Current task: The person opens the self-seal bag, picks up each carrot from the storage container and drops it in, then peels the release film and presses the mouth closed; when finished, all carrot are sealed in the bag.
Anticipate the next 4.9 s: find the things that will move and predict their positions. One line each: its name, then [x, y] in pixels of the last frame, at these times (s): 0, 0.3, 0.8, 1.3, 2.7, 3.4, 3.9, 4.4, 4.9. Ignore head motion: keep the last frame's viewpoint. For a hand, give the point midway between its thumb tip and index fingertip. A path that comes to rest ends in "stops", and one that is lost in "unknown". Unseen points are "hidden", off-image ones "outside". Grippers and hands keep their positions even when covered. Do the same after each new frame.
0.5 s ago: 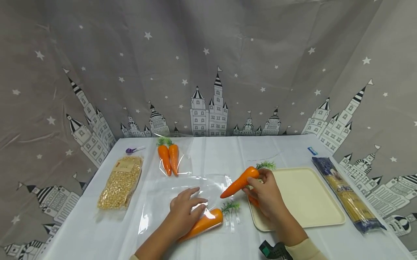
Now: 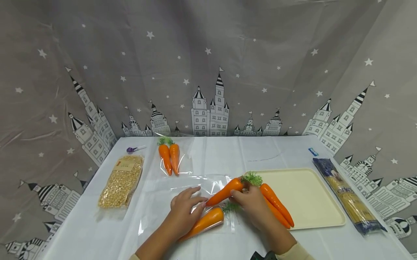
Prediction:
orange toy carrot: [225, 193] [220, 195] [212, 201] [208, 205] [199, 208] [198, 205] [199, 202] [201, 202] [205, 202]
orange toy carrot: [205, 223] [205, 223] [205, 223] [205, 223] [205, 223] [201, 219] [202, 215] [209, 213] [216, 207]
clear self-seal plastic bag: [190, 208] [190, 208] [190, 208] [190, 208] [194, 210] [195, 206] [197, 203] [200, 202] [205, 199]
left hand: [200, 202] [200, 201] [199, 201] [199, 201] [191, 191] [189, 190] [191, 188] [189, 185] [184, 179]
right hand: [225, 185] [218, 192] [215, 195] [213, 198] [214, 235] [215, 216] [212, 212] [219, 206] [225, 196]

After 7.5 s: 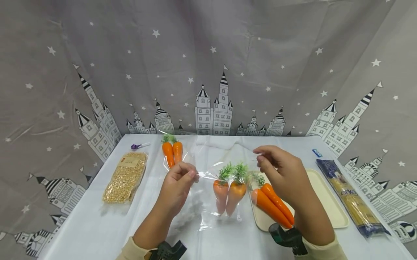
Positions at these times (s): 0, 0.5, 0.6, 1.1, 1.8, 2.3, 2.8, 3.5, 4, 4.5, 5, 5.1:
orange toy carrot: [221, 194] [220, 192] [219, 192] [216, 193] [213, 189] [208, 197] [202, 207] [203, 211] stops
orange toy carrot: [235, 195] [232, 194] [233, 193] [230, 194] [219, 198] [215, 201] hidden hidden hidden hidden hidden hidden
clear self-seal plastic bag: [223, 182] [223, 183] [223, 182] [221, 182] [212, 185] [206, 191] [204, 204] stops
left hand: [187, 172] [193, 166] [192, 164] [182, 157] [190, 155] [193, 156] [196, 161] [200, 165] [202, 169] stops
right hand: [249, 155] [243, 161] [244, 161] [250, 157] [243, 162] [218, 168] [196, 164] [200, 163] stops

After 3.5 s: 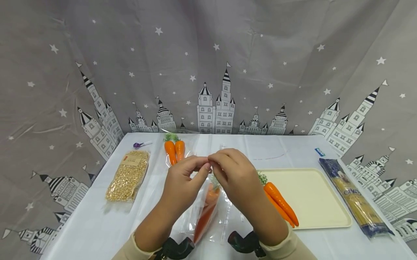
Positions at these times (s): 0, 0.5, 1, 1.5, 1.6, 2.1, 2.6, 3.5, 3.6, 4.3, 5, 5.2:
orange toy carrot: [207, 209] [207, 208] [209, 208] [209, 208] [209, 208] [209, 208] [209, 209] [208, 209] [209, 209] [209, 205] [205, 198] [205, 199]
orange toy carrot: hidden hidden hidden hidden hidden hidden hidden [216, 214] [215, 214] [218, 210] [220, 201] [220, 201]
clear self-seal plastic bag: [208, 204] [209, 204] [210, 205] [210, 205] [210, 205] [210, 204] [210, 204] [210, 203] [210, 202] [210, 196] [212, 189] [213, 188]
thin clear release film strip: hidden hidden hidden hidden hidden hidden hidden hidden [220, 166] [227, 163] [247, 152] [251, 151]
left hand: [204, 163] [205, 167] [208, 169] [207, 168] [206, 168] [206, 170] [207, 171] [204, 171] [204, 170] [199, 164] [194, 162] [193, 162]
right hand: [203, 161] [204, 163] [206, 164] [205, 164] [205, 164] [206, 167] [208, 168] [211, 161] [216, 157] [233, 146] [258, 134] [264, 133]

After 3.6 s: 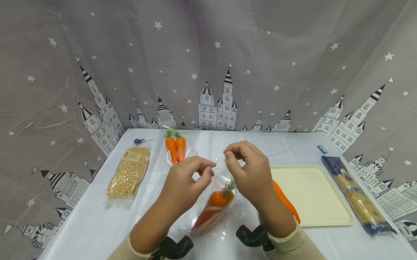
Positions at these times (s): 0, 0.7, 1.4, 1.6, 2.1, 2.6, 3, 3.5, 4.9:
orange toy carrot: [210, 207] [211, 203] [206, 196] [207, 196] [207, 198] [207, 199] [205, 198] [198, 204] [198, 203]
orange toy carrot: [217, 212] [220, 208] [221, 199] [222, 199] [221, 199] [220, 199] [217, 198] [208, 205] hidden
clear self-seal plastic bag: [211, 200] [211, 194] [214, 186] [214, 186] [215, 186] [213, 187] [211, 187] [205, 190] [205, 190]
thin clear release film strip: [222, 163] [230, 160] [250, 150] [254, 149] [262, 147] [266, 144] [268, 145] [282, 148] [274, 155]
left hand: [205, 168] [201, 162] [195, 159] stops
right hand: [218, 155] [235, 143] [261, 132] [267, 131] [278, 130] [281, 128] [286, 129] [289, 131] [281, 148]

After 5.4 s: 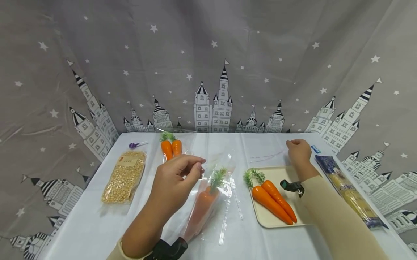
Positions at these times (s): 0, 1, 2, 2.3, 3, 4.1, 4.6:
orange toy carrot: [199, 207] [205, 202] [225, 185] [225, 186] [229, 186] [225, 186] [226, 184]
orange toy carrot: hidden [216, 202] [239, 187] [240, 187] [243, 186] [238, 187] [236, 183]
clear self-seal plastic bag: [205, 194] [205, 191] [221, 180] [222, 179] [224, 179] [223, 179] [218, 180]
left hand: [194, 164] [187, 160] [181, 151] [183, 153] [183, 158] [186, 152] [190, 157]
right hand: [279, 142] [226, 161] [250, 154] [251, 152] [256, 157] [250, 155] [221, 153]

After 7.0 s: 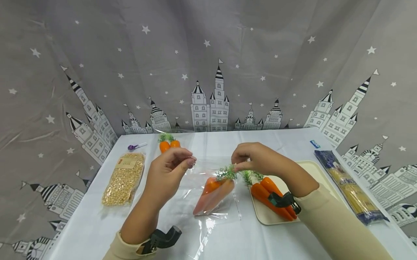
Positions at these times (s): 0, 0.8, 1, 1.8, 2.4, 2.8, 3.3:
orange toy carrot: [207, 192] [217, 188] [216, 188] [213, 191] [211, 179] [210, 149] [208, 137]
orange toy carrot: [218, 197] [229, 192] [229, 192] [226, 190] [225, 177] [222, 148] [217, 136]
clear self-seal plastic bag: [209, 187] [215, 185] [215, 186] [213, 186] [211, 175] [210, 142] [208, 131]
left hand: [185, 159] [184, 159] [194, 181] [194, 187] [196, 173] [197, 141] [197, 132]
right hand: [225, 169] [238, 169] [234, 171] [221, 194] [217, 176] [215, 145] [211, 135]

